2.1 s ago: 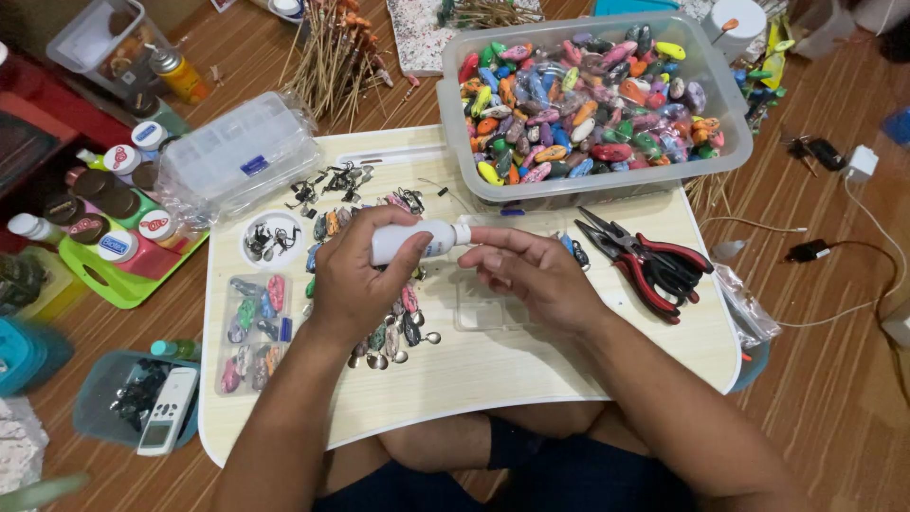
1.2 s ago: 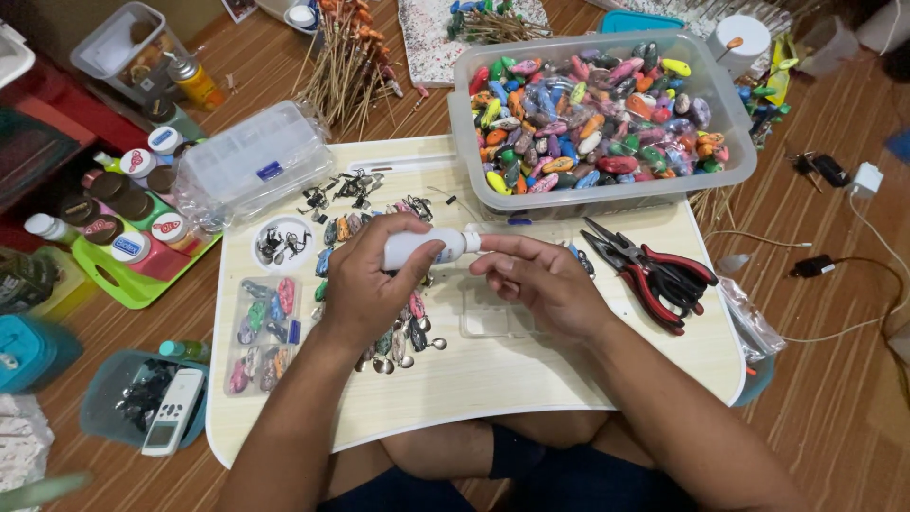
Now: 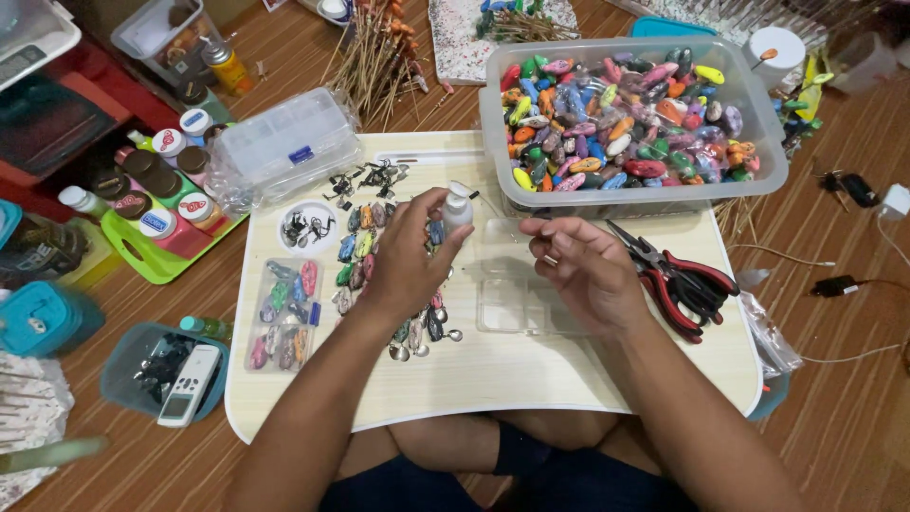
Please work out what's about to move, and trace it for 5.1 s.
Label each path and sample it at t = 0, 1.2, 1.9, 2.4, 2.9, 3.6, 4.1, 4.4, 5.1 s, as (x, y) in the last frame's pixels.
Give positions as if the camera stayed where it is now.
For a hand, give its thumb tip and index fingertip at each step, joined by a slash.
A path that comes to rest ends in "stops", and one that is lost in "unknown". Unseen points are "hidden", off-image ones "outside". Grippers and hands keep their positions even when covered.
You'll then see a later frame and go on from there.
pink frog lure: (435, 296) (435, 296) (437, 299) (430, 268) (493, 317) (503, 330) (516, 340) (516, 342) (501, 338)
left hand: (464, 231)/(445, 194) (413, 303)/(438, 289) (433, 301)/(442, 298) (430, 277)/(447, 259) (497, 336)/(495, 305) (500, 345)/(503, 324) (489, 350)/(505, 333) (493, 351)/(505, 340) (485, 341)/(499, 338)
right hand: (562, 238)/(547, 227) (561, 240)/(567, 247) (561, 230)/(568, 238) (519, 334)/(519, 289) (506, 351)/(520, 304) (503, 346)/(502, 339) (506, 345)/(510, 328) (507, 347)/(511, 328) (511, 351)/(498, 347)

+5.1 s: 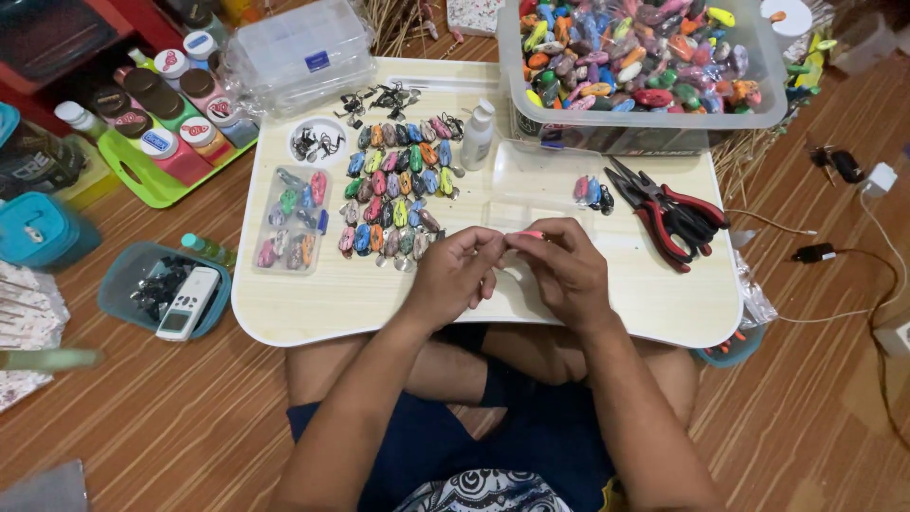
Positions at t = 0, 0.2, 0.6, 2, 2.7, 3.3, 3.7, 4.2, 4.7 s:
pink frog lure: (512, 242) (530, 236) (552, 212) (509, 198) (518, 228) stops
pale patterned frog lure: (350, 212) (350, 212) (350, 212) hidden hidden (498, 237) (511, 235) (534, 226) (559, 217)
left hand: (497, 243)/(508, 246) (499, 244)/(502, 235) (507, 246)/(504, 241) (361, 213)/(355, 196) (350, 210)/(347, 198) (491, 245)/(487, 204) (498, 238)/(496, 212) (493, 241)/(505, 235) (509, 230)/(515, 207)
right hand: (521, 250)/(510, 244) (533, 239)/(535, 226) (556, 212)/(562, 207) (529, 200)/(526, 191) (530, 213)/(542, 196) (501, 242)/(498, 222) (506, 245)/(513, 230) (503, 247)/(501, 240) (551, 216)/(561, 202)

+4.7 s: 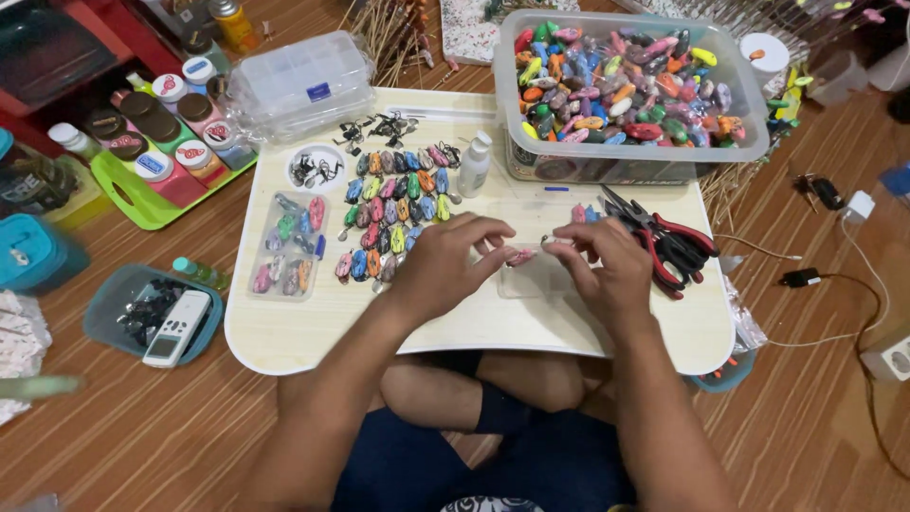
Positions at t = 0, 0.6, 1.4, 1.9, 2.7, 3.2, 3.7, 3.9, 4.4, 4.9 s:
pale patterned frog lure: (556, 243) (521, 252) stops
brown frog lure: (417, 267) (417, 267) (417, 267) (417, 267) (549, 226) (562, 237) (564, 238) (566, 239) (557, 239) (560, 249)
left hand: (508, 255)/(513, 234) (520, 260)/(516, 247) (398, 216)/(401, 202) (420, 245)/(421, 243) (557, 246)/(559, 219) (545, 239)/(553, 229) (545, 239)/(558, 225) (544, 239)/(552, 232) (539, 236)/(546, 242) (535, 246)/(537, 227)
right hand: (547, 242)/(557, 229) (529, 259)/(532, 252) (519, 266)/(530, 266) (576, 224)/(576, 219) (558, 236)/(564, 217) (550, 244)/(555, 223) (551, 243)/(560, 228) (553, 245)/(569, 229) (557, 246)/(557, 226) (553, 248)/(565, 239)

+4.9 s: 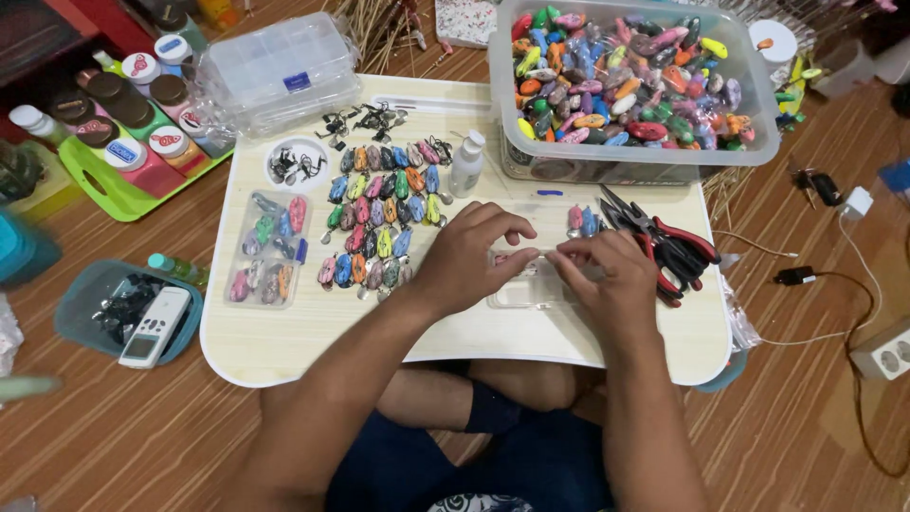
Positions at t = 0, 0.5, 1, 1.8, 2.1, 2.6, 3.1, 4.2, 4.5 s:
red-pink frog lure: (355, 238) (355, 238) (355, 234) (353, 229) (391, 212) (539, 246) (553, 251) stops
left hand: (529, 254)/(532, 235) (523, 252)/(525, 237) (361, 231)/(342, 221) (361, 238)/(357, 223) (391, 224)/(389, 210) (541, 265)/(542, 213) (540, 260)/(545, 225) (541, 259)/(547, 224) (540, 262)/(548, 236)
right hand: (549, 255)/(561, 246) (542, 261)/(554, 248) (582, 223)/(582, 220) (585, 226)/(584, 221) (579, 228)/(585, 220) (543, 261)/(544, 245) (542, 261)/(551, 241) (555, 257)/(557, 246) (572, 251)/(564, 241)

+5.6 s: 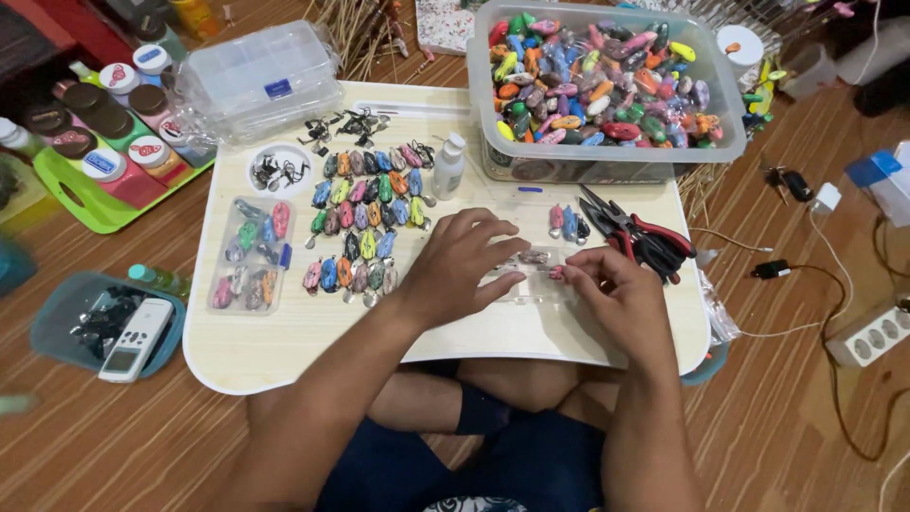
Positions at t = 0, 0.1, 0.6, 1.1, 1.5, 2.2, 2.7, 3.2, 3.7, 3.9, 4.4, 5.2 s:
red-pink frog lure: (560, 272) (557, 283) (546, 285) (551, 280) stops
blue frog lure: (385, 245) (385, 245) (385, 245) hidden hidden (474, 233) (529, 241) (529, 241) (529, 238) (536, 240) (528, 223) (539, 243)
left hand: (518, 274)/(527, 244) (519, 277)/(522, 247) (514, 276)/(513, 246) (391, 247)/(375, 233) (389, 242)/(380, 233) (476, 249)/(482, 222) (522, 247)/(525, 226) (519, 245)/(523, 226) (521, 254)/(522, 235) (527, 253)/(528, 235) (518, 240)/(520, 212) (519, 242)/(531, 227)
right hand: (563, 274)/(566, 264) (564, 286)/(568, 280) (555, 286)/(563, 279) (560, 240)/(565, 231) (568, 223)/(578, 212) (535, 252)/(551, 223) (523, 249)/(532, 233) (527, 246)/(542, 241) (533, 247)/(531, 247) (539, 244)/(535, 246) (695, 223)/(723, 211) (528, 253)/(538, 236)

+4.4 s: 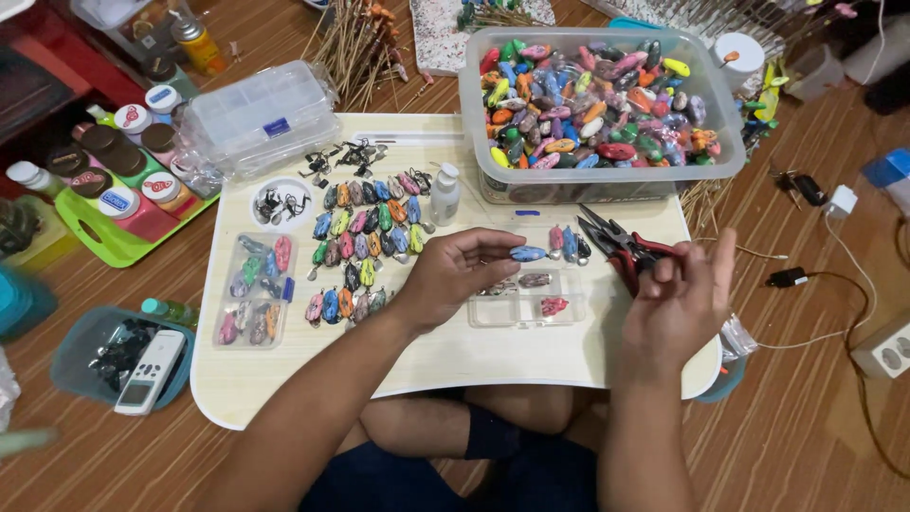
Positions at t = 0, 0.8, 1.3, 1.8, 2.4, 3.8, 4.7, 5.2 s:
small white bottle: (445, 193) (445, 193) (445, 193) (445, 193) (445, 193) (481, 227) (473, 221) (473, 223)
blue frog lure: (528, 253) (539, 273) (537, 274) (536, 279) (525, 292) hidden hidden hidden
left hand: (518, 271)/(520, 241) (520, 273)/(531, 256) (516, 270)/(524, 271) (509, 258)/(509, 246) (460, 214)/(449, 197) (502, 251)/(469, 201) (490, 240)/(458, 199) (493, 243)/(458, 203)
right hand: (701, 247)/(730, 232) (529, 283)/(538, 266) (530, 287)/(523, 283) (540, 282)/(545, 275) (529, 289)/(539, 277) (526, 277)/(536, 228) (525, 282)/(524, 235) (533, 284)/(526, 238)

